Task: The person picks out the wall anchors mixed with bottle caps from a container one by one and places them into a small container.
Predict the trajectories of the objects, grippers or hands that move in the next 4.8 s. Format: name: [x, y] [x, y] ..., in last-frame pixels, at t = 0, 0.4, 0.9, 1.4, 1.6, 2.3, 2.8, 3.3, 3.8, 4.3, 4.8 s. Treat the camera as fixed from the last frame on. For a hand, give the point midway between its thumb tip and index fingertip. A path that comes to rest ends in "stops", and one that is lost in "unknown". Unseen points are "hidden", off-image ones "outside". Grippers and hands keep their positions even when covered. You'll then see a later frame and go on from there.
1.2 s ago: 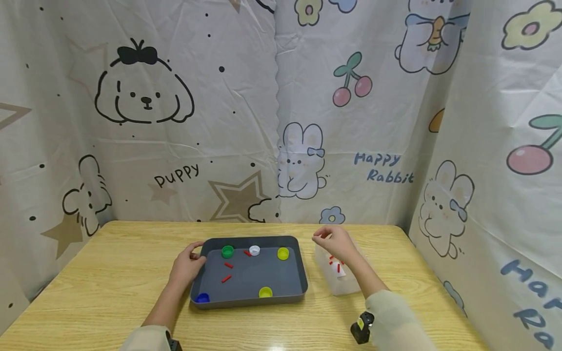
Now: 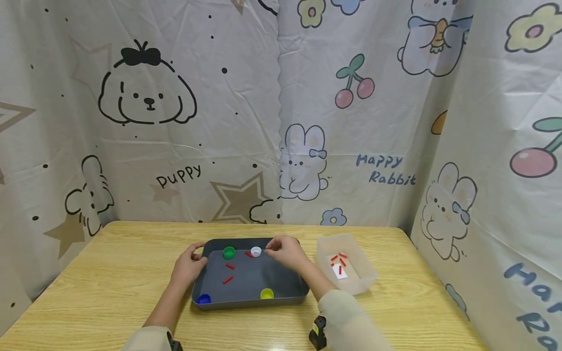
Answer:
red wall anchor: [249, 255] [249, 255] [249, 255] [249, 256] [250, 256] [250, 257] [250, 257] [252, 256] [254, 253] [260, 252] [270, 250]
right hand: [266, 249] [254, 255] [249, 258] [247, 257] [247, 256] [246, 260] [248, 260] [250, 256] [253, 253] [259, 252] [269, 249]

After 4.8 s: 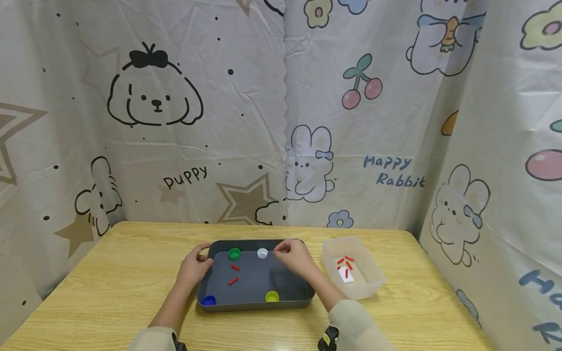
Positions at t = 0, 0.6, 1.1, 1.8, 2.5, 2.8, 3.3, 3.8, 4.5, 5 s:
red wall anchor: [276, 252] [292, 247] [308, 244] [330, 245] [343, 255] [347, 257] [348, 259] [350, 284] stops
right hand: [274, 250] [291, 246] [305, 244] [326, 244] [341, 253] [343, 255] [346, 257] [350, 254] [331, 247] [310, 246]

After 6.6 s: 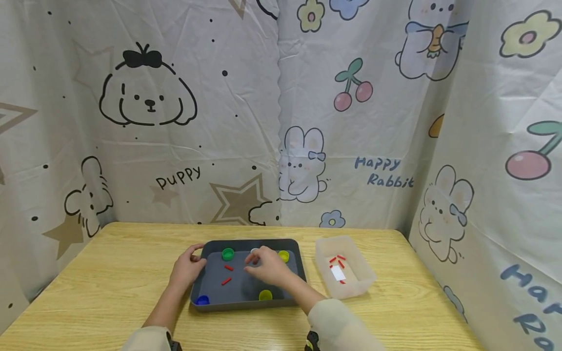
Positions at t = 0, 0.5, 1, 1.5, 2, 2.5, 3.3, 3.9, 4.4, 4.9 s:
red wall anchor: [227, 282] [227, 282] [227, 282] [226, 283] [228, 284] [233, 281] [242, 272] [256, 269] [271, 260] [284, 252]
right hand: [246, 265] [234, 275] [230, 279] [230, 281] [232, 282] [236, 278] [245, 271] [258, 267] [271, 261] [286, 252]

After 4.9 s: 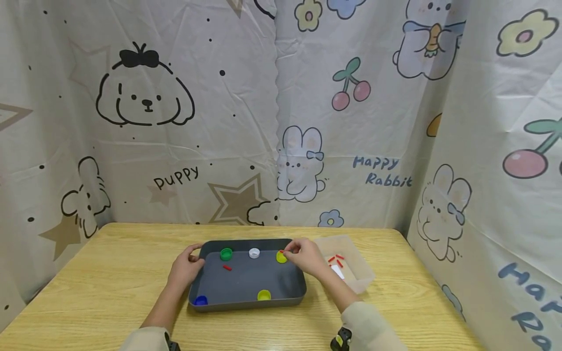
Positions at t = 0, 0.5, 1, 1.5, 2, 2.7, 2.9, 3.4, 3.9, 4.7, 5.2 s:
red wall anchor: [283, 252] [300, 246] [323, 243] [342, 247] [346, 255] [334, 268] stops
right hand: [284, 251] [300, 245] [323, 244] [341, 248] [346, 253] [347, 254] [346, 251] [328, 244] [308, 239] [271, 246] [255, 251]

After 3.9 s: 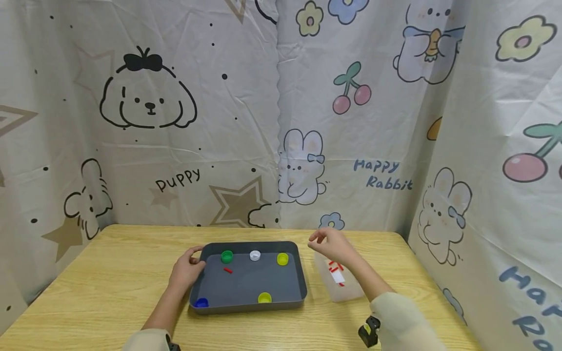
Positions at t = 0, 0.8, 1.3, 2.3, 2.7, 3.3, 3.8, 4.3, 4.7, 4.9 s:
red wall anchor: [228, 270] [228, 270] [228, 270] [228, 270] [228, 270] [227, 270] [228, 270] [239, 262] [249, 254] [253, 251]
right hand: [309, 241] [272, 248] [256, 253] [236, 268] [233, 270] [230, 270] [233, 270] [244, 261] [253, 253] [257, 251]

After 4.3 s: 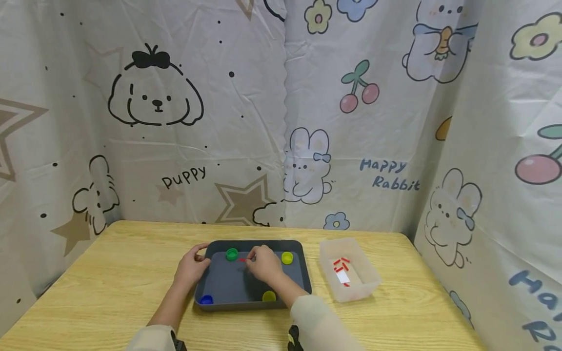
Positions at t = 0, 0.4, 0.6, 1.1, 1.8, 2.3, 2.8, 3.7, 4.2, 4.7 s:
red wall anchor: [244, 260] [254, 252] [258, 250] [269, 248] [287, 243] [297, 241] [313, 239] [341, 250] [346, 259] [344, 280]
right hand: [249, 260] [258, 252] [262, 250] [272, 248] [290, 245] [301, 242] [315, 240] [343, 251] [348, 259] [349, 261]

